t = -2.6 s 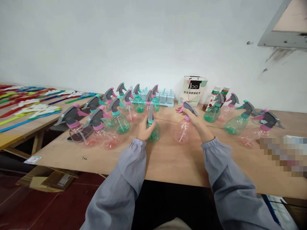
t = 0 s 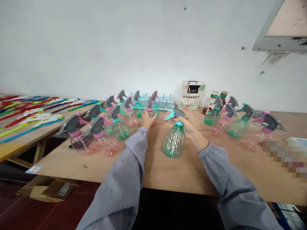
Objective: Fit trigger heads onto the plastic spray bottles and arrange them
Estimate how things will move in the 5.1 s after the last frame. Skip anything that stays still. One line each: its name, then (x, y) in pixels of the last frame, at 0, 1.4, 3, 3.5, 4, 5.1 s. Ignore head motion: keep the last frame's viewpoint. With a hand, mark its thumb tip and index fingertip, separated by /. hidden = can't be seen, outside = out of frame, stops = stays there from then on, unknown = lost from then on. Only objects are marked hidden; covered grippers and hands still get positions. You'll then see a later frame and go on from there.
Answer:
green spray bottle with teal collar: (175, 137) (176, 139) (214, 143) (227, 140) (239, 137) (239, 137)
pink spray bottle with pink collar: hidden (155, 130) (155, 134) (155, 134) (158, 134) (182, 143)
right hand: (173, 119)/(168, 118) (177, 122)/(174, 118) (218, 125)/(215, 124) unknown

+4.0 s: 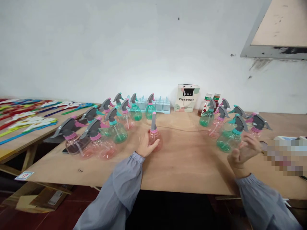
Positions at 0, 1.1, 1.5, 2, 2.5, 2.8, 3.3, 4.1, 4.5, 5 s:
pink spray bottle with pink collar: (154, 136) (178, 135) (177, 138) (172, 140) (172, 141) (171, 140) (176, 136) (181, 130) (189, 125) (192, 117)
green spray bottle with pink collar: (150, 107) (151, 109) (148, 130) (148, 137) stops
left hand: (157, 139)/(153, 130) (155, 113)/(149, 106) (152, 134)/(144, 124) (154, 141)/(145, 131) stops

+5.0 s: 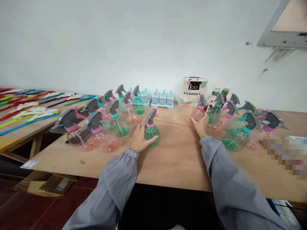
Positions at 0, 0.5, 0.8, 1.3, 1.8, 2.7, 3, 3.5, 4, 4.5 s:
green spray bottle with pink collar: (152, 131) (152, 131) (153, 132) (166, 133) (167, 135) (171, 137) (171, 137) (174, 139) (173, 136) (176, 136)
pink spray bottle with pink collar: (103, 136) (103, 136) (103, 136) (103, 136) (103, 136) (149, 124) (149, 125) stops
left hand: (157, 136)/(148, 125) (156, 136)/(148, 125) (155, 138)/(151, 123) (165, 143)/(163, 127) (107, 135)/(81, 125) (157, 128)/(148, 117) (156, 132)/(150, 120) stops
right hand: (191, 118)/(205, 112) (193, 113)/(208, 111) (187, 114)/(192, 107) (161, 124)/(165, 111) (163, 122)/(164, 115) (171, 118)/(168, 114) (171, 120)/(164, 112) (173, 121)/(170, 120) (174, 119)/(171, 118) (178, 118)/(175, 115)

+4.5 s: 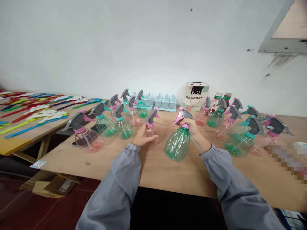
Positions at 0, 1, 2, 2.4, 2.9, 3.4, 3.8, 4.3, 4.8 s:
green spray bottle with pink collar: (178, 140) (194, 129) (210, 126) stops
pink spray bottle with pink collar: (152, 130) (152, 130) (153, 130) (164, 133) (168, 137) (170, 137) (172, 137) (170, 142) (170, 140)
green spray bottle with teal collar: (123, 125) (123, 125) (123, 125) (123, 125) (123, 125) (134, 127) (150, 130) stops
left hand: (157, 136)/(153, 123) (158, 136)/(153, 122) (159, 136)/(154, 123) (162, 137)/(163, 128) (159, 138)/(150, 126) (141, 124)/(131, 120) (155, 130)/(148, 122) stops
right hand: (180, 122)/(178, 119) (195, 115)/(196, 115) (204, 125)/(222, 118) (163, 129)/(173, 113) (162, 127)/(161, 117) (166, 121)/(165, 118) (170, 120)/(168, 117) (167, 124)/(164, 120) (169, 122)/(166, 119)

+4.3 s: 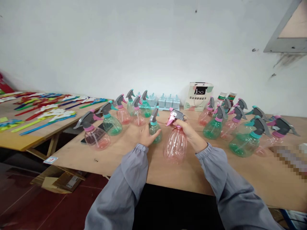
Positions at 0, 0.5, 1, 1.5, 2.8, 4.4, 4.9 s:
pink spray bottle with pink collar: (176, 140) (175, 139) (174, 139) (174, 139) (228, 138) stops
green spray bottle with teal collar: (154, 129) (155, 128) (155, 129) (154, 128) (159, 130) (171, 139) (170, 138)
pink spray bottle with pink collar: (138, 114) (138, 114) (138, 114) (138, 114) (138, 114) (150, 127) (151, 128)
right hand: (172, 123)/(169, 119) (174, 122)/(171, 118) (175, 119)/(170, 116) (174, 122)/(173, 119) (218, 139)/(227, 132) (171, 121)/(165, 115) (172, 120)/(168, 115)

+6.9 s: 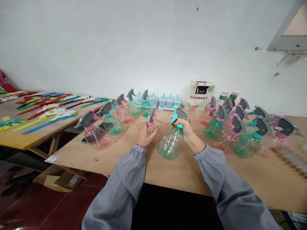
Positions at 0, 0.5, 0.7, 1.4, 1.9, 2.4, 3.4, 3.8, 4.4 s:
green spray bottle with teal collar: (172, 139) (175, 135) (183, 128) (190, 119) (194, 112) stops
pink spray bottle with pink collar: (152, 129) (152, 129) (152, 129) (152, 128) (151, 129) (155, 129) (172, 136) stops
green spray bottle with teal collar: (146, 105) (146, 105) (146, 105) (146, 105) (146, 105) (146, 105) (149, 117) (150, 120) hidden
right hand: (175, 123)/(172, 120) (176, 119)/(176, 119) (183, 115)/(183, 114) (187, 121)/(196, 118) (190, 114)/(200, 115) (184, 117)/(189, 114) (167, 127)/(162, 121) (170, 121)/(167, 120) (171, 119)/(168, 116)

